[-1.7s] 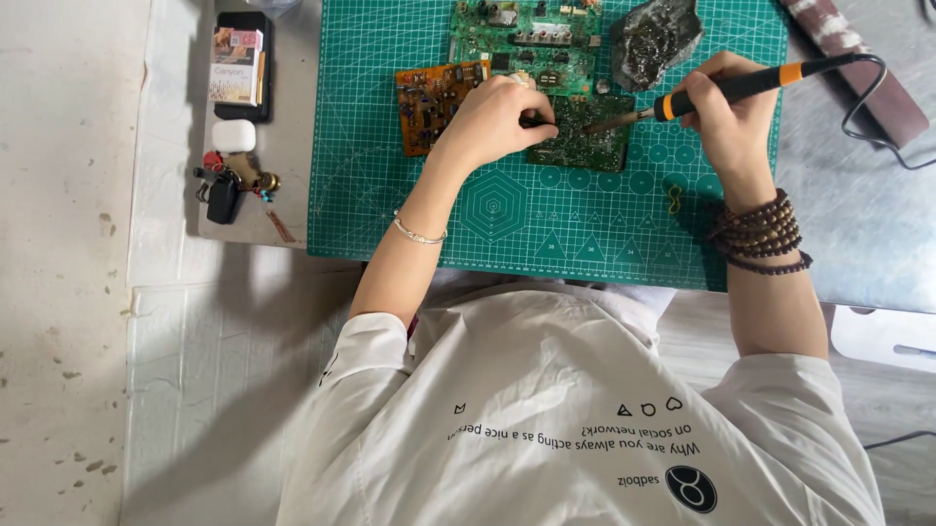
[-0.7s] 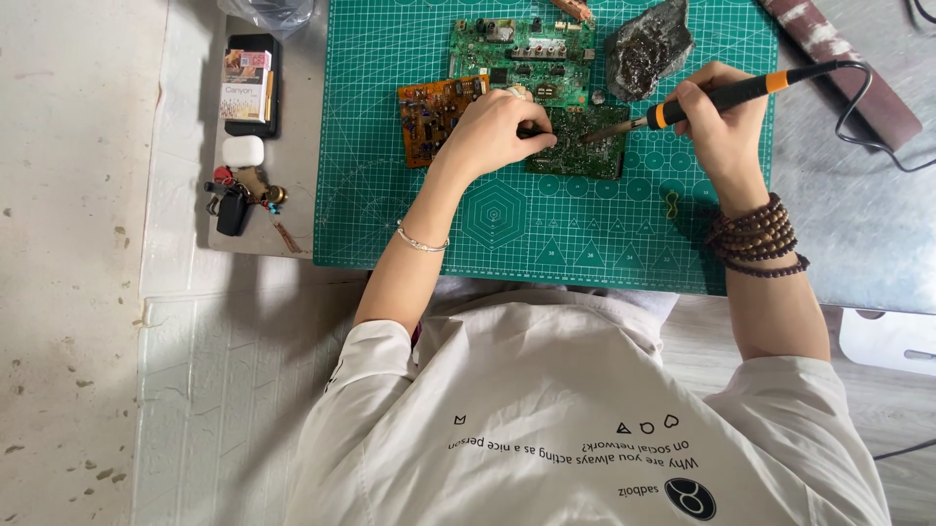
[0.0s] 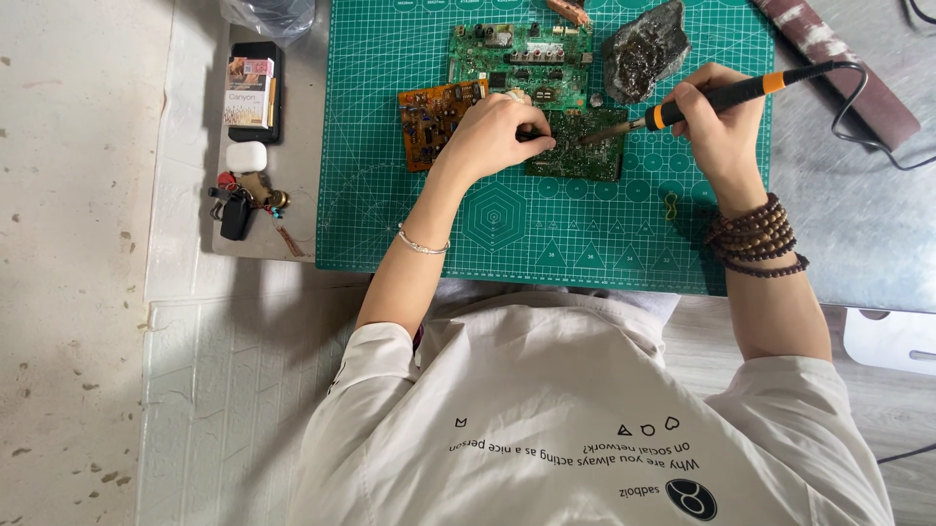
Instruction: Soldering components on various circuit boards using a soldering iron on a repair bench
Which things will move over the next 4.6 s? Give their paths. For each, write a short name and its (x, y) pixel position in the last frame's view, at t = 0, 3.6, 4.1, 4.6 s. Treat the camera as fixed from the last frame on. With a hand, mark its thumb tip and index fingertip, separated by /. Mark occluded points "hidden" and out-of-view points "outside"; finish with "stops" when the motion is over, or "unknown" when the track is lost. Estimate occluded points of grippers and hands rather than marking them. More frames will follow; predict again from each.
left hand: (554, 144)/(548, 137) outside unknown

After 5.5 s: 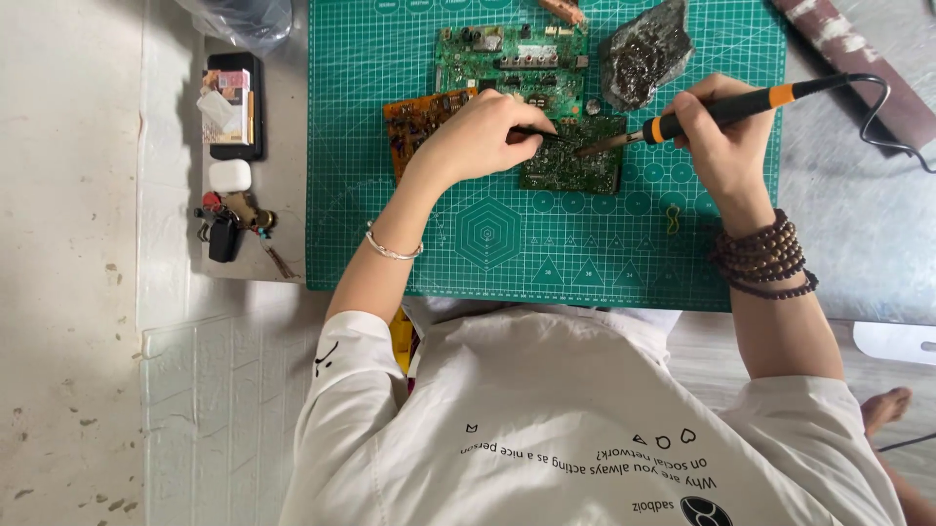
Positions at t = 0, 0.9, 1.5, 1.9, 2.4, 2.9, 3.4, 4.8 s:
black tweezers: (521, 131) (514, 157) stops
left hand: (538, 142)/(554, 134) (535, 167)/(546, 159) (539, 165)/(549, 154) (538, 163)/(547, 151) stops
right hand: (677, 94)/(671, 117) (671, 104)/(665, 123) (671, 107)/(664, 126) (671, 105)/(665, 125) (671, 104)/(665, 125) (666, 108)/(661, 127) (669, 111)/(662, 130) (659, 112)/(661, 137)

